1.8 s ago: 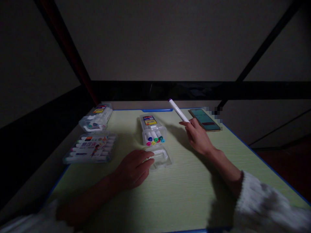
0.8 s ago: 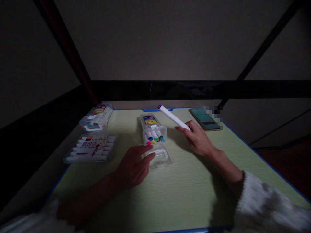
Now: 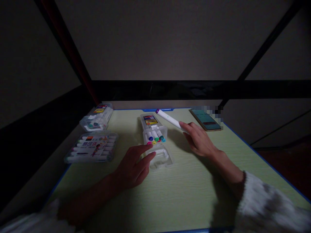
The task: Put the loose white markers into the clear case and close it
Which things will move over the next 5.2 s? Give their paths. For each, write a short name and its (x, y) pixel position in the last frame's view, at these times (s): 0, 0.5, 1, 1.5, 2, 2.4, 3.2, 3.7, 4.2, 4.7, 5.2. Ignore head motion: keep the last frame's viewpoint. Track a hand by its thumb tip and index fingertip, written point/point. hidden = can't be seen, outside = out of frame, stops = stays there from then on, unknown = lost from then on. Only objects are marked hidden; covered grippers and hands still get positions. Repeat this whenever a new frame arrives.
white marker with purple cap: (173, 121) (172, 125) (168, 136) (167, 139) (167, 141) (167, 145) (167, 151) (167, 155) (166, 160) (164, 166) (163, 168)
left hand: (145, 162)/(156, 155) (145, 161)/(155, 153) (146, 160)/(151, 149) (145, 159)/(149, 145) (145, 159)/(151, 145) (144, 162)/(155, 153) (151, 167)/(159, 159) (153, 171)/(163, 162) (151, 175)/(164, 166) (152, 176)/(165, 168) (154, 176)/(164, 170)
right hand: (185, 135)/(178, 123) (185, 135)/(177, 126) (181, 138)/(180, 137) (180, 140)/(178, 137) (180, 140)/(177, 136) (181, 139)/(177, 134) (180, 140)/(174, 135) (176, 144)/(173, 138) (175, 146)/(173, 143) (172, 151)/(169, 145) (170, 154)/(164, 144)

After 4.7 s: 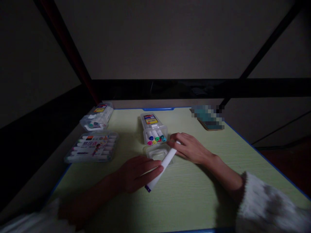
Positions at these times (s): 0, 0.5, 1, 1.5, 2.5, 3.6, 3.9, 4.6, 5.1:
white marker with purple cap: (163, 166) (162, 168) (160, 171) stops
left hand: (150, 176)/(164, 169) (153, 176)/(163, 170) (154, 176)/(163, 170) (154, 177)/(163, 172) (158, 180)/(164, 176) stops
right hand: (171, 151)/(168, 145) (169, 154)/(163, 144) (169, 153)/(160, 142) (169, 153)/(161, 143) stops

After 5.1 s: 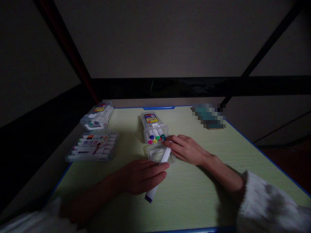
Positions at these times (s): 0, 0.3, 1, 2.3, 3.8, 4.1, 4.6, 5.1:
white marker with purple cap: (160, 171) (159, 173) (158, 171) (154, 156) (155, 154) stops
left hand: (158, 181)/(165, 176) (157, 183)/(163, 178) (156, 181)/(162, 177) (153, 167)/(159, 160) (152, 166)/(162, 157) (152, 167)/(162, 157) (151, 167)/(162, 156) (152, 166)/(163, 153)
right hand: (169, 150)/(162, 144) (170, 150)/(163, 142) (171, 148)/(165, 138) (172, 159)/(165, 158) (164, 181)/(148, 173) (165, 183)/(149, 174) (164, 182)/(147, 173) (163, 181)/(148, 172)

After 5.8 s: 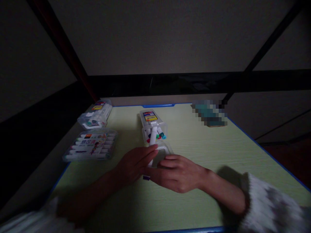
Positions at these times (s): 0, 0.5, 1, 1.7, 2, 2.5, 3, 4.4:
right hand: (157, 182)/(145, 173) (157, 181)/(144, 174) (159, 182)/(144, 176) (158, 182)/(146, 176) (159, 183)/(148, 176) (159, 182)/(147, 176) (159, 181)/(150, 177) (158, 175)/(152, 172)

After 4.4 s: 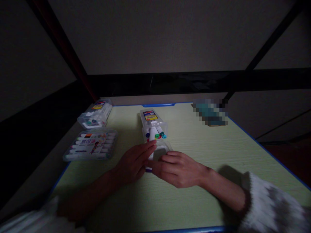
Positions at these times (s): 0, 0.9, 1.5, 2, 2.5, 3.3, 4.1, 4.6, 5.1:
white marker with purple cap: (151, 148) (151, 147) (151, 147) (151, 146) (151, 146) (152, 145) (152, 141) (153, 138) (153, 135)
left hand: (147, 162)/(158, 149) (148, 161)/(158, 147) (148, 162)/(158, 147) (145, 161)/(156, 150) (146, 164)/(154, 155) (147, 162)/(153, 156) (146, 155)/(151, 151) (146, 156)/(151, 152) (147, 156)/(154, 149)
right hand: (158, 175)/(152, 171) (158, 174)/(150, 171) (159, 175)/(150, 171) (159, 174)/(150, 170) (160, 173)/(150, 168) (160, 171)/(153, 167) (160, 166)/(153, 160) (163, 164)/(155, 155) (165, 160)/(155, 152)

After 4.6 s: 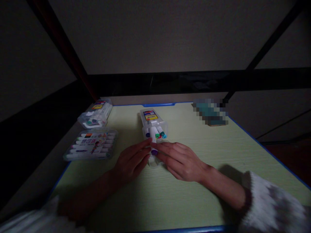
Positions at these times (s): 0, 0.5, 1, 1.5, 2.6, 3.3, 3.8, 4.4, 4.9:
white marker with purple cap: (154, 138) (154, 135) (155, 133) (154, 132) (153, 131) (153, 130) stops
left hand: (147, 156)/(152, 151) (147, 155)/(154, 149) (149, 154)/(156, 145) (150, 154)/(155, 145) (149, 154)/(156, 144) (149, 153)/(153, 146) stops
right hand: (163, 163)/(155, 154) (165, 159)/(155, 152) (165, 156)/(156, 148) (164, 155)/(155, 145) (164, 154)/(156, 143) (164, 154)/(155, 144) (164, 154)/(155, 144) stops

